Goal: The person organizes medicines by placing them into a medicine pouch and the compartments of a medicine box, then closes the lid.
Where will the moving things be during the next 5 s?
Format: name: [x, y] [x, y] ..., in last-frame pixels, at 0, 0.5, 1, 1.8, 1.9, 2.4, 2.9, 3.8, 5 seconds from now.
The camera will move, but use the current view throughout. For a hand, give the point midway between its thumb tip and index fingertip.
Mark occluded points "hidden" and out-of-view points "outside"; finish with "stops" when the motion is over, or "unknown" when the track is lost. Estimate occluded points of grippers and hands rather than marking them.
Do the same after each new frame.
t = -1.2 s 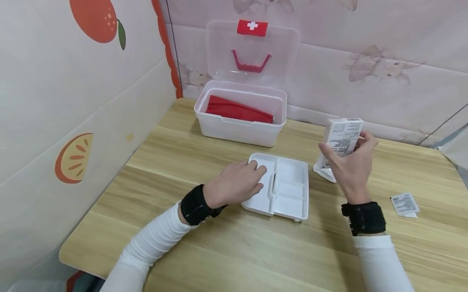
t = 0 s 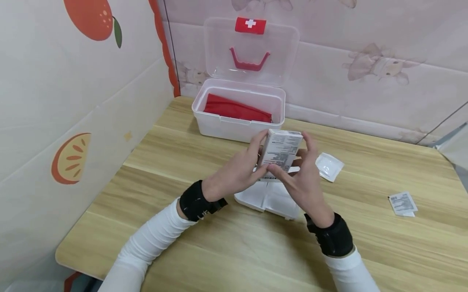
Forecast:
white printed medicine carton: [280, 153] [273, 152] [266, 160] [262, 164] [262, 164] [261, 163] [260, 166] [259, 173] [257, 185]
left hand: [267, 150] [264, 145] [261, 151] [254, 151] [253, 151] [252, 148] [251, 149] [251, 157] [251, 176]
right hand: [282, 151] [285, 176] [290, 187] [292, 187] [292, 187] [292, 187] [292, 189] stops

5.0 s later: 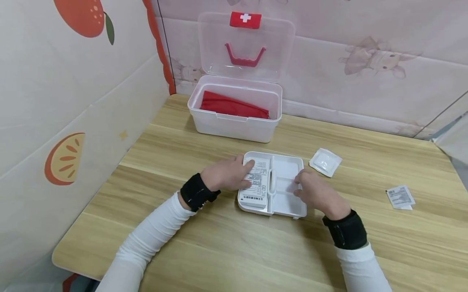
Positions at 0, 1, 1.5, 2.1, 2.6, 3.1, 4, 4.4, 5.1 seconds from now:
small red and white sachets: [401, 197] [401, 197] [401, 197] [384, 191] [351, 165] [321, 160] [277, 167] [279, 169] [296, 166]
left hand: [249, 173] [249, 175] [249, 175] [249, 175] [250, 170] [268, 160] [270, 170] [272, 171] [266, 156]
right hand: [291, 188] [305, 173] [385, 174] [379, 187] [339, 164] [318, 163] [275, 168] [275, 173] [293, 161]

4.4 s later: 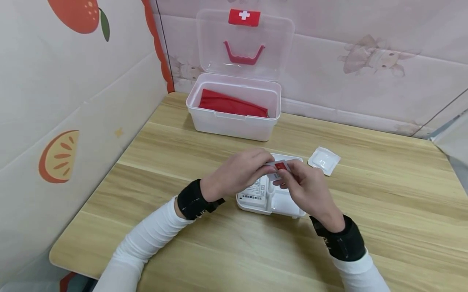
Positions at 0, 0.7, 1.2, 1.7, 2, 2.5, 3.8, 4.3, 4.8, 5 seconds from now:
white compartment tray: [270, 185] [270, 185] [270, 185] [270, 185] [270, 185] [270, 185] [267, 176] [267, 174] [272, 181] [272, 181]
small red and white sachets: [277, 169] [294, 165] [292, 167] [289, 166] [290, 182] [285, 203] [284, 194] stops
white and blue square packet: [323, 161] [323, 161] [323, 161] [323, 161] [323, 161] [323, 161] [322, 160] [321, 160] [306, 150] [293, 157]
left hand: [271, 170] [264, 155] [264, 162] [261, 165] [261, 174] [266, 197] [269, 204] [272, 199] [279, 165] [283, 155]
right hand: [273, 172] [291, 160] [285, 167] [288, 168] [287, 186] [283, 200] [312, 168] [316, 164] [298, 153] [288, 158]

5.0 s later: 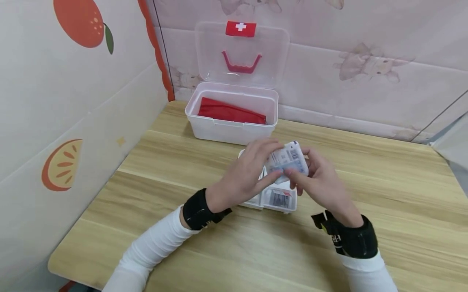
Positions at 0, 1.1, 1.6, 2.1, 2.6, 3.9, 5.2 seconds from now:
white and blue square packet: [287, 161] [288, 157] [289, 166] [284, 164] [275, 172] [286, 168] [291, 167]
left hand: [279, 159] [274, 158] [279, 162] [279, 166] [272, 166] [272, 159] [275, 181]

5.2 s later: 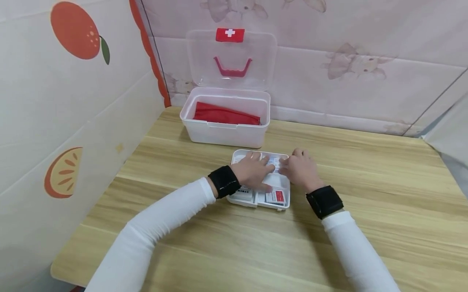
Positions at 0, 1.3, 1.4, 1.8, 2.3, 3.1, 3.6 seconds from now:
white compartment tray: [259, 179] [259, 179] [259, 179] [259, 179] [252, 179] [237, 164] [217, 148]
white and blue square packet: [275, 163] [266, 161] [265, 161] [257, 158] stops
left hand: [269, 179] [266, 178] [266, 178] [260, 180] [229, 186] [219, 187] [205, 172]
right hand: [277, 166] [276, 162] [277, 162] [275, 175] [272, 187] [269, 183] [244, 181]

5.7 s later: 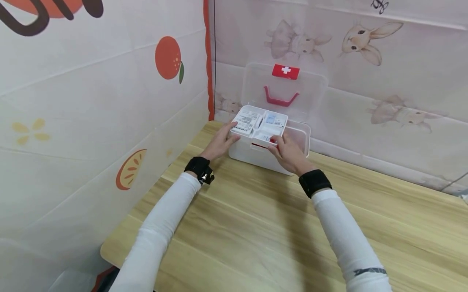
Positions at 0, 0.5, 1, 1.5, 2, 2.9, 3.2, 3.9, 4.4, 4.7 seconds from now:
left hand: [235, 128] [235, 127] [235, 128] [235, 130] [236, 131] [234, 132] [234, 132] [234, 131] [240, 122] [242, 104]
right hand: [266, 143] [266, 142] [266, 141] [266, 143] [266, 143] [263, 150] [264, 150] [263, 150] [280, 134] [308, 119]

